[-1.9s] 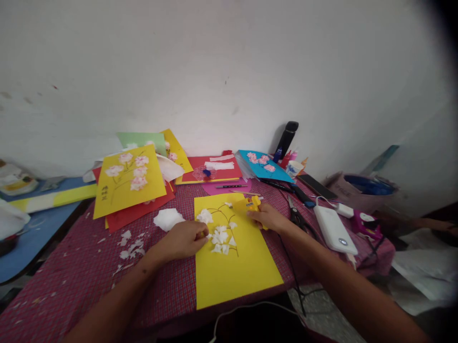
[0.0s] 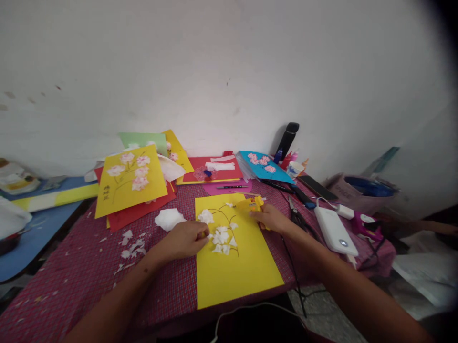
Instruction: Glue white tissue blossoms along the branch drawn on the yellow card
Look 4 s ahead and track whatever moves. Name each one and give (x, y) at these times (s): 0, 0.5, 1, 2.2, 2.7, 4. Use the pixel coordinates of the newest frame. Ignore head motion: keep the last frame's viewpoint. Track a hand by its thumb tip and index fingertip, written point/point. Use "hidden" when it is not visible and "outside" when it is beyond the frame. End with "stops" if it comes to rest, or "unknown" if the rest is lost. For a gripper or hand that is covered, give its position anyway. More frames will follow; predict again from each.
yellow hot glue gun: (253, 205) (253, 205) (245, 199) (262, 198) (258, 199) (256, 197)
right hand: (251, 214)/(259, 224) (251, 213)/(258, 224) (248, 209)/(253, 212) (260, 202)/(262, 210) (261, 196)/(258, 207) (256, 195)/(258, 205)

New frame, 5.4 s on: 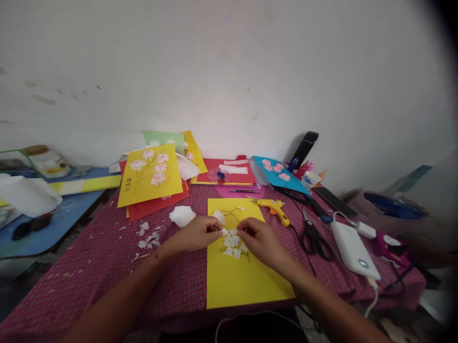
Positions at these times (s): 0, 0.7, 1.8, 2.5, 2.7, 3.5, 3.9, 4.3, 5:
small white tissue petal: (224, 232) (226, 228) (229, 232) (229, 233) (229, 233) (231, 233) (233, 231) (246, 208) (242, 207)
left hand: (221, 233)/(220, 237) (227, 231)/(222, 237) (228, 231)/(228, 233) (231, 233)/(227, 231) (231, 233)/(227, 233) (229, 235)/(227, 233) (230, 234)/(229, 234) (222, 236)/(224, 240) (222, 238)/(224, 241)
right hand: (240, 232)/(238, 234) (227, 231)/(227, 231) (230, 235)/(231, 231) (230, 239)/(228, 234) (231, 236)/(231, 239) (228, 240)/(228, 230) (238, 230)/(236, 232) (250, 209)/(248, 212) (248, 208)/(246, 211)

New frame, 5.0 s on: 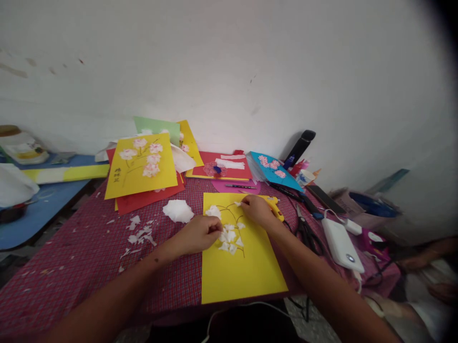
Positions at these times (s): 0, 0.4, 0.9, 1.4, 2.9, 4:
small white tissue petal: (241, 226) (241, 226) (241, 226) (241, 222) (229, 227) (228, 233)
left hand: (219, 233)/(221, 236) (218, 233)/(220, 236) (218, 232)/(220, 236) (221, 231)/(222, 233) (226, 231)/(226, 226) (229, 229)/(226, 237)
right hand: (244, 204)/(242, 207) (245, 204)/(241, 203) (251, 222)/(245, 218) (243, 224)/(242, 226) (229, 228)/(231, 230) (229, 233)/(230, 234)

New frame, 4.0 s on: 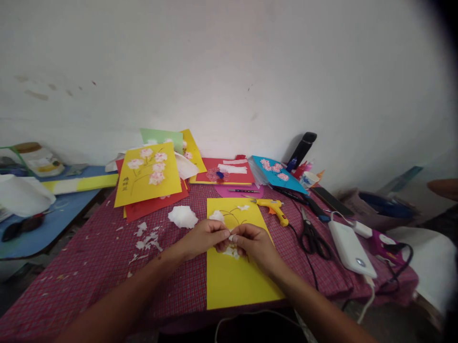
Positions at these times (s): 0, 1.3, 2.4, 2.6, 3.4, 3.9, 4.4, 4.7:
small white tissue petal: (231, 237) (232, 238) (248, 210) (244, 210) stops
left hand: (232, 234)/(230, 242) (231, 237)/(230, 240) (229, 235)/(229, 237) (229, 236)/(229, 238) (230, 238)/(230, 240) (227, 231)/(227, 233) (226, 229)/(225, 231) (227, 233)/(227, 234)
right hand: (232, 237)/(233, 239) (233, 240)/(230, 236) (253, 213)/(251, 215) (248, 212)/(247, 215) (246, 210)/(246, 213) (256, 219)/(250, 216) (247, 252)/(242, 240) (248, 248)/(247, 249)

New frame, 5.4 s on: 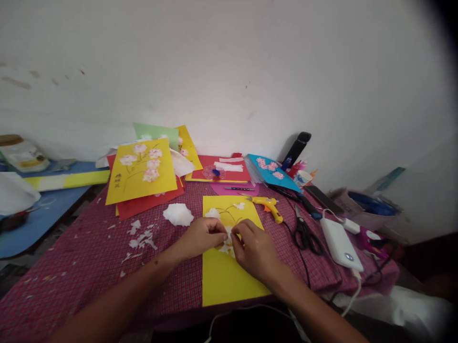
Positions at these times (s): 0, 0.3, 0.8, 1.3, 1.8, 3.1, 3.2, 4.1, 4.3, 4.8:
small white tissue petal: (230, 232) (229, 232) (230, 235) (229, 238) (230, 238) (237, 208) (237, 208) (243, 210) stops
left hand: (226, 237)/(225, 238) (228, 237)/(228, 238) (229, 239)/(228, 243) (230, 238)/(228, 241) (231, 241)/(229, 242) (226, 235)/(227, 238) (226, 236)/(227, 238) (222, 231)/(224, 233) (221, 229)/(222, 232) (221, 225)/(222, 225)
right hand: (235, 235)/(233, 237) (233, 237)/(231, 238) (233, 241)/(231, 237) (231, 240)/(229, 239) (230, 239)/(231, 243) (242, 209)/(243, 213) (242, 209)/(243, 213) (247, 214)/(247, 214) (245, 211)/(247, 214) (238, 238)/(234, 234)

